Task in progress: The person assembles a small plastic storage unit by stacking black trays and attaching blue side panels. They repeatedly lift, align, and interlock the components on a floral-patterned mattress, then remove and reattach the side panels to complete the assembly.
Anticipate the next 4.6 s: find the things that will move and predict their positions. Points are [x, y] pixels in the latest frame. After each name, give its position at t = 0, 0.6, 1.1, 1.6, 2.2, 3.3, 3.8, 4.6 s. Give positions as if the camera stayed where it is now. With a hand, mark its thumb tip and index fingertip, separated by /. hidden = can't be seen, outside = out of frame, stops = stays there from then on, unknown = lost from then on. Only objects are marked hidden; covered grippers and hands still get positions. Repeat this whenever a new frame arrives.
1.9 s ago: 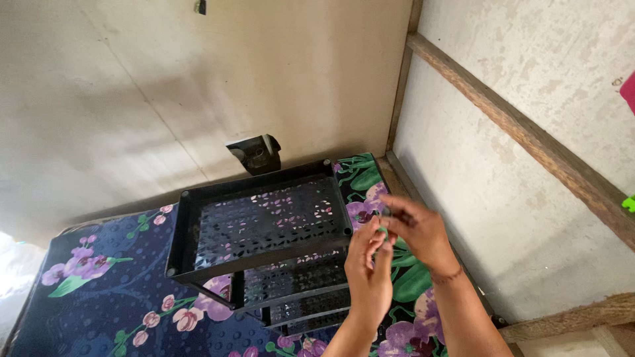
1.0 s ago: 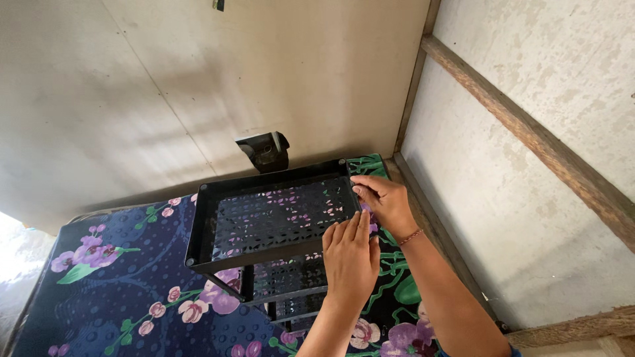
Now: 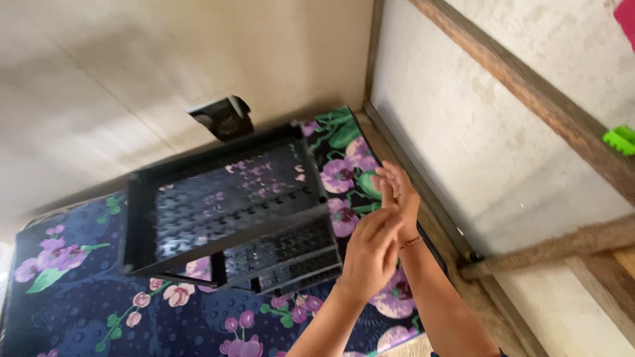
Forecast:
black tiered rack with leaf-pattern trays: [233, 213] [233, 213] [233, 213] [233, 213] [233, 213] [279, 186] [281, 187] [281, 193]
small black plastic hook: hidden [369, 276] [363, 281] [372, 261] [370, 246] [154, 186] [151, 186] [171, 187]
left hand: [393, 236]/[399, 218] [360, 284]/[361, 278] [359, 282]/[360, 276] [372, 266]/[370, 257] [378, 249]/[375, 235] [155, 188]/[147, 178] [152, 187]/[150, 181] [170, 185]/[173, 184]
right hand: [383, 180]/[384, 165] [381, 265]/[381, 265] [366, 281]/[365, 274] [380, 258]/[376, 255] [385, 253]/[377, 243] [263, 191]/[264, 182] [265, 192]/[267, 187] [263, 199]/[265, 195]

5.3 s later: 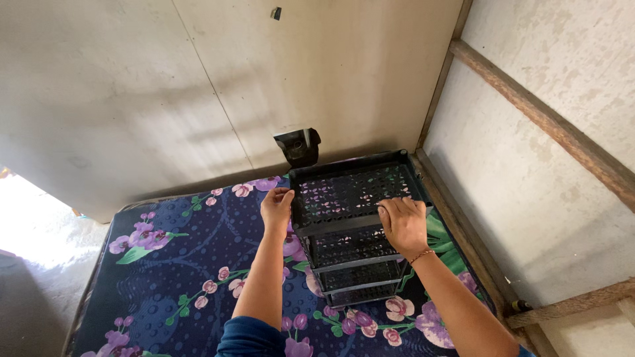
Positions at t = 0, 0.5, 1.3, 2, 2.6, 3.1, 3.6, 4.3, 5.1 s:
black tiered rack with leaf-pattern trays: [355, 210] [356, 209] [363, 213] [355, 214] [307, 237] [227, 306] outside outside outside
left hand: [291, 193]/[289, 191] [290, 193]/[300, 197] [289, 204]/[299, 208] [293, 224]/[295, 212] [243, 290]/[243, 270] outside outside unknown
right hand: [381, 207]/[380, 206] [419, 161]/[423, 169] [433, 178]/[425, 182] [434, 194]/[425, 202] [387, 197]/[381, 205] [297, 238]/[288, 243] [180, 356]/outside outside outside

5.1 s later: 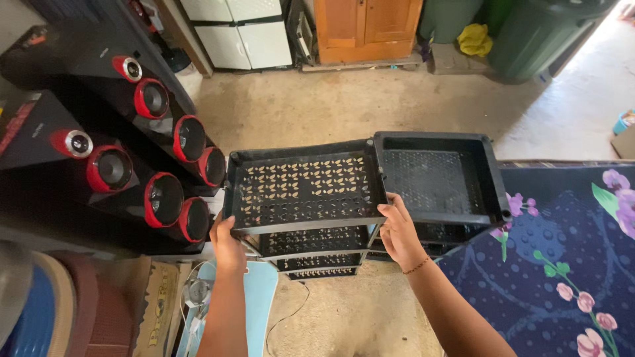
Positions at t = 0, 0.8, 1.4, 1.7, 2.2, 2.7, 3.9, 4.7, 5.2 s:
black tiered rack with leaf-pattern trays: [306, 200] [309, 175] [312, 173] [309, 174] [310, 174] [298, 176] stops
black tray unit with blue side panels: [437, 188] [437, 188] [437, 188] [437, 188] [437, 188] [437, 188] [422, 186] [421, 187] [431, 189]
left hand: [230, 218]/[234, 204] [253, 190]/[256, 174] [261, 188]/[263, 173] [263, 182]/[259, 172] [264, 185]/[258, 174] [322, 164]/[310, 137] [361, 185]/[359, 193] [352, 186]/[367, 189] [355, 187]/[371, 190]
right hand: [383, 204]/[377, 195] [368, 186]/[371, 181] [372, 183]/[374, 180] [368, 182]/[375, 177] [367, 181]/[372, 176] [390, 178]/[404, 169] [499, 194]/[481, 201] [501, 193]/[481, 196] [516, 196]/[492, 196]

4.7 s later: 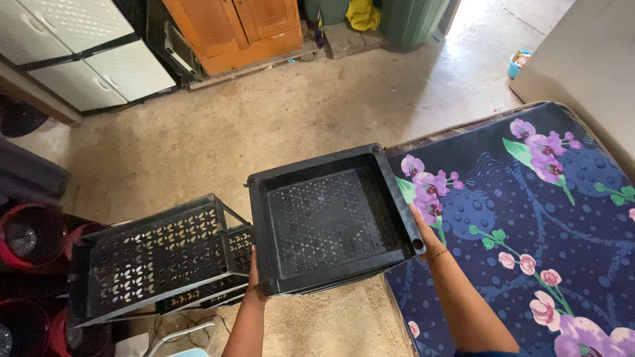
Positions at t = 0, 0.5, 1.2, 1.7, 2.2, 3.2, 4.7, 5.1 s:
black tray unit with blue side panels: [330, 220] [338, 226] [344, 238] [391, 256] [503, 307] outside outside outside
left hand: [253, 244]/[275, 238] [252, 250]/[276, 243] [239, 260]/[272, 252] [270, 256]/[305, 253] [366, 261]/[396, 262] [621, 343]/outside outside outside
right hand: [413, 205]/[397, 208] [425, 209]/[404, 211] [451, 211]/[425, 214] [525, 249]/[490, 243] outside/[619, 335] outside outside outside

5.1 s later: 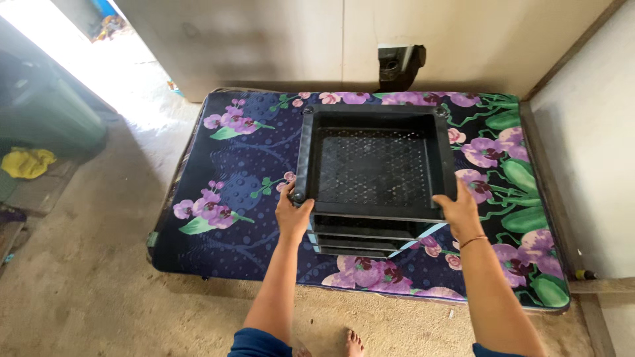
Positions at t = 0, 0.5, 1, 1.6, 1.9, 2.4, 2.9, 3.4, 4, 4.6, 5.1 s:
black tray unit with blue side panels: [375, 177] [364, 176] [364, 166] [360, 163] [357, 164] [353, 166] [346, 156] [338, 154] [338, 155] [335, 153] [332, 150]
left hand: [310, 200]/[296, 181] [299, 199]/[285, 185] [309, 182]/[290, 166] [303, 180]/[287, 165] [301, 181]/[286, 166] [295, 182]/[279, 166] [284, 170]/[270, 153] [280, 172]/[267, 156] [279, 168]/[267, 150] [280, 171]/[266, 151] [288, 174]/[274, 151]
right hand: [435, 197]/[447, 176] [424, 193]/[438, 173] [430, 176]/[444, 168] [421, 179]/[441, 178] [421, 184]/[440, 178] [418, 183]/[436, 177] [408, 184]/[425, 184] [396, 180]/[414, 175] [394, 189]/[414, 190] [326, 171]/[341, 155] [252, 168]/[260, 160]

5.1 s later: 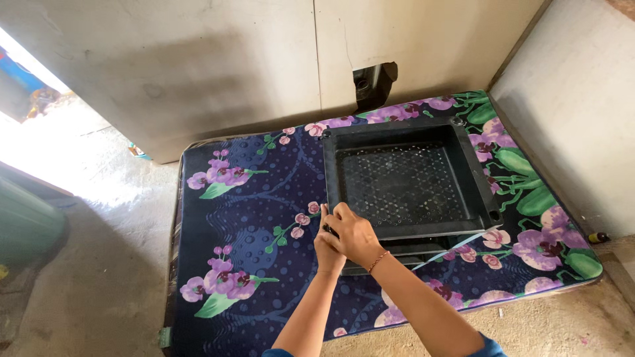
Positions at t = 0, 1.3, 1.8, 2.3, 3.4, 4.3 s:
right hand: [322, 235]/[327, 223] [327, 229]/[336, 225] [326, 232]/[335, 226] [325, 234]/[335, 228] [320, 230]/[329, 226] [310, 195]/[317, 192]

